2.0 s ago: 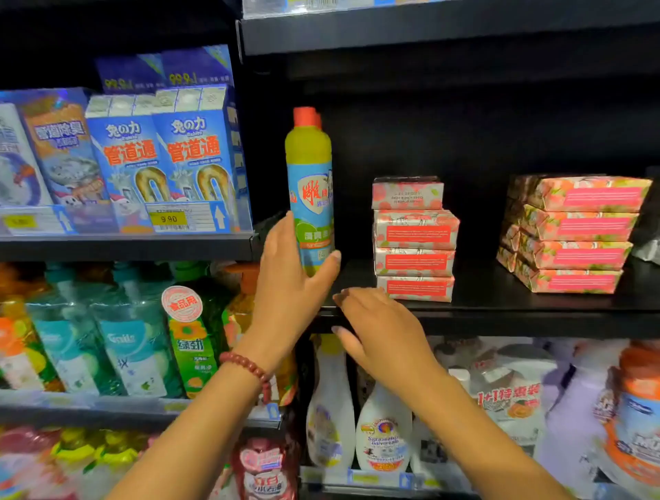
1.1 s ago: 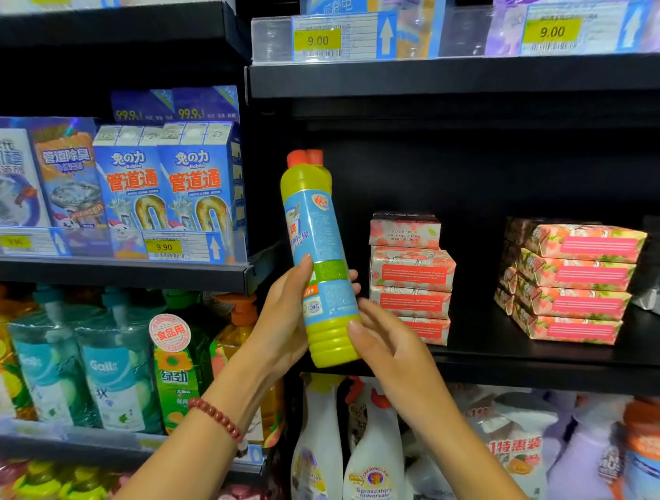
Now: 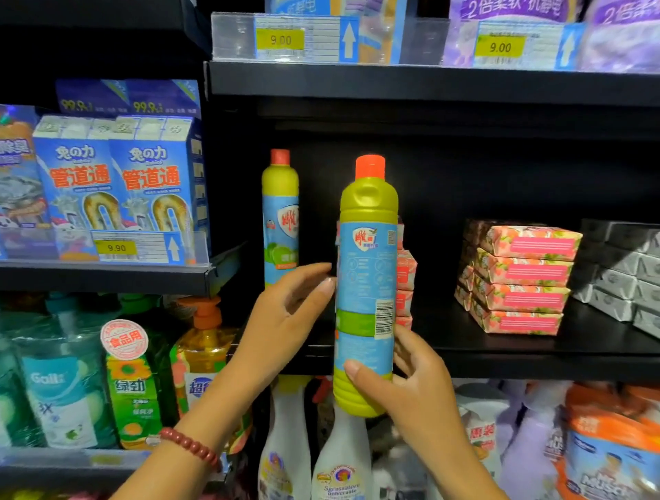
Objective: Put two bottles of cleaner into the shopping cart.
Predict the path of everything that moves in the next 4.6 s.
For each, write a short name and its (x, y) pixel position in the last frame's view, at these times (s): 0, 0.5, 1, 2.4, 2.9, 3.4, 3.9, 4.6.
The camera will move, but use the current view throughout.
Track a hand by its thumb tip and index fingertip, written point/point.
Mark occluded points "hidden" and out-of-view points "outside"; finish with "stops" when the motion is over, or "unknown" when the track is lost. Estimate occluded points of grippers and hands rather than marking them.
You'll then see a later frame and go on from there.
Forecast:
yellow cleaner bottle with blue label and red cap: (366, 287) (467, 241) (448, 241) (443, 240) (443, 240) (443, 240) (445, 242) (486, 250)
yellow cleaner bottle with blue label and red cap: (280, 225) (280, 225) (280, 225) (284, 222) (284, 236) (294, 264) (302, 287) (374, 293)
left hand: (335, 285)/(338, 268) (319, 329)/(313, 342) (321, 329)/(314, 341) (303, 238)/(270, 230) (288, 237)/(293, 226) (312, 251)/(317, 240) (329, 303)/(320, 277) (390, 315)/(378, 284)
right hand: (339, 366)/(356, 325) (434, 308)/(455, 281) (421, 309)/(439, 284) (314, 371)/(314, 348) (327, 329)/(331, 301) (310, 349)/(307, 321) (444, 253)/(475, 230) (460, 251)/(477, 230)

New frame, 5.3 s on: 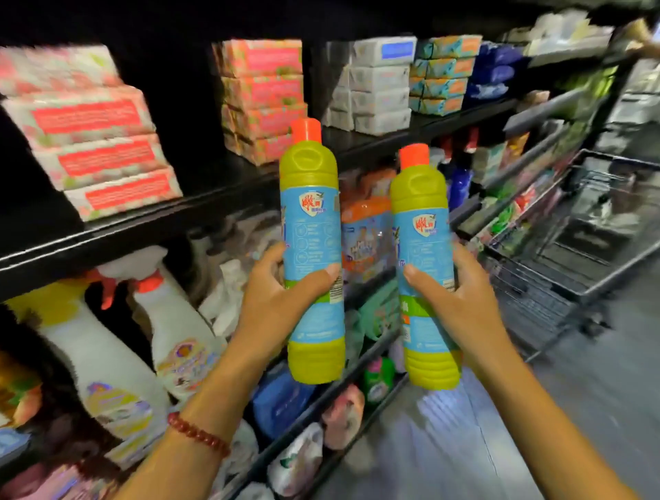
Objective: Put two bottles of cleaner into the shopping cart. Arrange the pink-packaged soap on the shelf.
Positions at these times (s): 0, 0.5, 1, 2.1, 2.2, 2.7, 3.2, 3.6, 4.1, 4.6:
yellow cleaner bottle with blue label and red cap: (425, 268) outside outside outside outside outside (565, 241) (540, 285) stops
yellow cleaner bottle with blue label and red cap: (312, 253) (452, 488) outside outside outside (638, 226) (553, 246) (527, 292) (526, 296) (531, 294)
left hand: (341, 277)/(324, 251) outside/(466, 485) outside outside outside (655, 221)/(632, 230) (560, 243)/(552, 246) (534, 290)/(524, 294) (534, 296)/(525, 299) (594, 254)/(586, 249)
right hand: (404, 267)/(409, 242) outside outside outside outside outside (556, 241)/(556, 245) (537, 286)/(535, 285) (538, 291)/(535, 289) (595, 240)/(584, 243)

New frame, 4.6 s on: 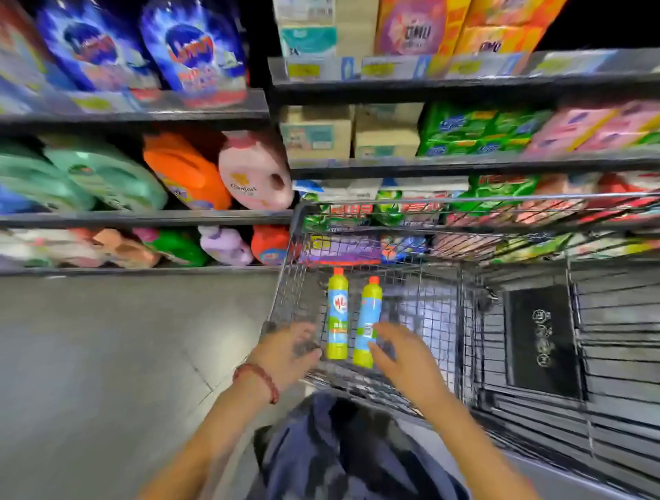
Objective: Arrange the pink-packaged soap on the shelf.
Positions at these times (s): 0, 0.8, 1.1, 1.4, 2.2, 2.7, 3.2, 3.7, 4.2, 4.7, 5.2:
left hand: (317, 353)/(318, 336) outside outside outside outside outside outside outside unknown
right hand: (367, 342)/(369, 329) outside outside outside outside outside outside outside unknown

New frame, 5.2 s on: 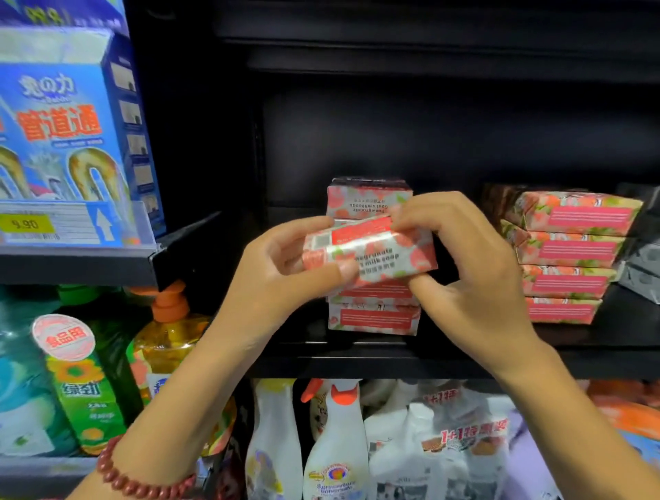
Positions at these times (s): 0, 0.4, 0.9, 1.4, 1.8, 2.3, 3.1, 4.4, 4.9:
pink-packaged goat soap bar: (369, 253) (367, 265) (336, 278) (277, 325) (281, 312) (288, 289) hidden (293, 310) (293, 310)
pink-packaged goat soap bar: (371, 294) (371, 294) (371, 294) (371, 294) (371, 294) (368, 284) (358, 296) (373, 326) (356, 319)
left hand: (358, 268)/(345, 217) (365, 303)/(339, 222) (331, 301)/(314, 237) (291, 359)/(259, 290) (281, 332)/(264, 280) (282, 298)/(280, 259) (356, 286)/(340, 281) (372, 346)/(345, 267) (344, 353)/(325, 280)
right hand: (400, 258)/(392, 222) (392, 279)/(388, 195) (347, 286)/(357, 244) (358, 307)/(367, 256) (360, 306)/(368, 264) (356, 308)/(371, 263) (353, 313)/(370, 277) (387, 334)/(387, 244) (382, 316)/(374, 287)

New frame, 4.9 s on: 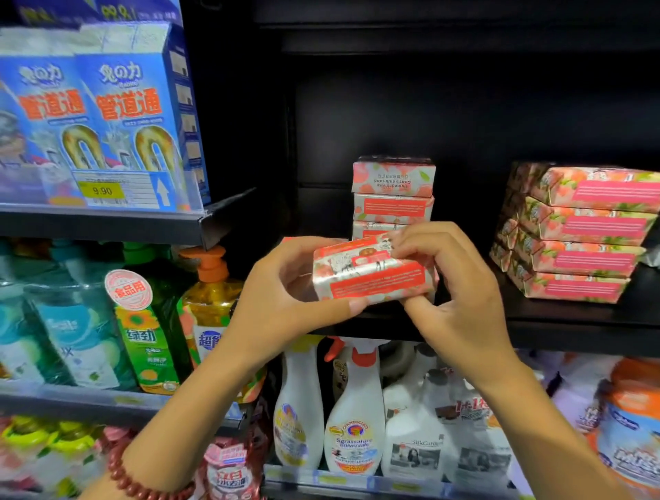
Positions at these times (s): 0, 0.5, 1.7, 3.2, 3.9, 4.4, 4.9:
pink-packaged goat soap bar: (373, 271) (316, 236) stops
pink-packaged goat soap bar: (380, 277) (380, 277) (398, 281) (419, 262) (366, 217) (316, 200) (313, 204)
left hand: (363, 305)/(348, 245) (323, 256)/(291, 216) (361, 283)/(353, 268) (397, 301)/(380, 223) (350, 252)/(329, 198) (303, 209)/(302, 192) (299, 223)/(288, 194)
right hand: (399, 279)/(393, 251) (391, 304)/(398, 268) (392, 308)/(406, 249) (422, 283)/(429, 211) (397, 269)/(414, 222) (382, 322)/(378, 298) (375, 315)/(376, 290)

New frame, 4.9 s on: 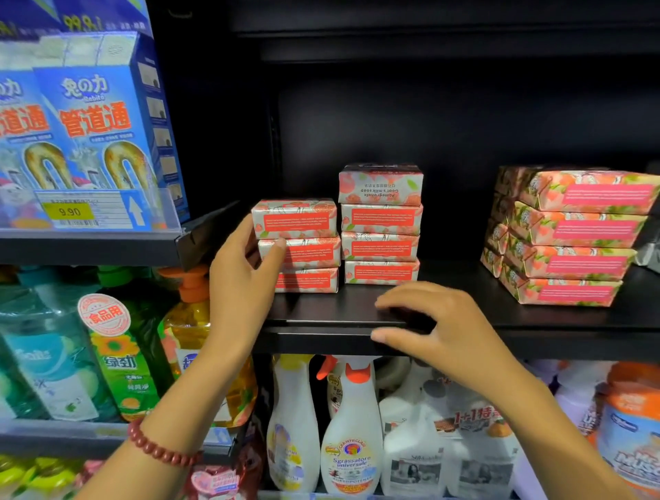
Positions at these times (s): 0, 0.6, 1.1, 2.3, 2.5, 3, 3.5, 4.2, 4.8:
pink-packaged goat soap bar: (381, 186) (377, 188) (366, 245) (374, 264) (377, 277) (380, 268) (309, 179) (297, 189) (298, 189)
left hand: (283, 237)/(271, 207) (357, 304)/(350, 312) (289, 209)/(346, 244) (374, 300)/(347, 231) (380, 318)/(359, 240) (366, 283)/(349, 235) (316, 187)/(274, 155) (270, 201)/(266, 180) (366, 307)/(356, 314)
right hand: (367, 331)/(367, 304) (378, 216)/(394, 171) (391, 242)/(401, 217) (378, 303)/(403, 207) (385, 297)/(399, 210) (401, 275)/(407, 243) (376, 315)/(378, 283) (365, 336)/(370, 308) (385, 245)/(396, 199)

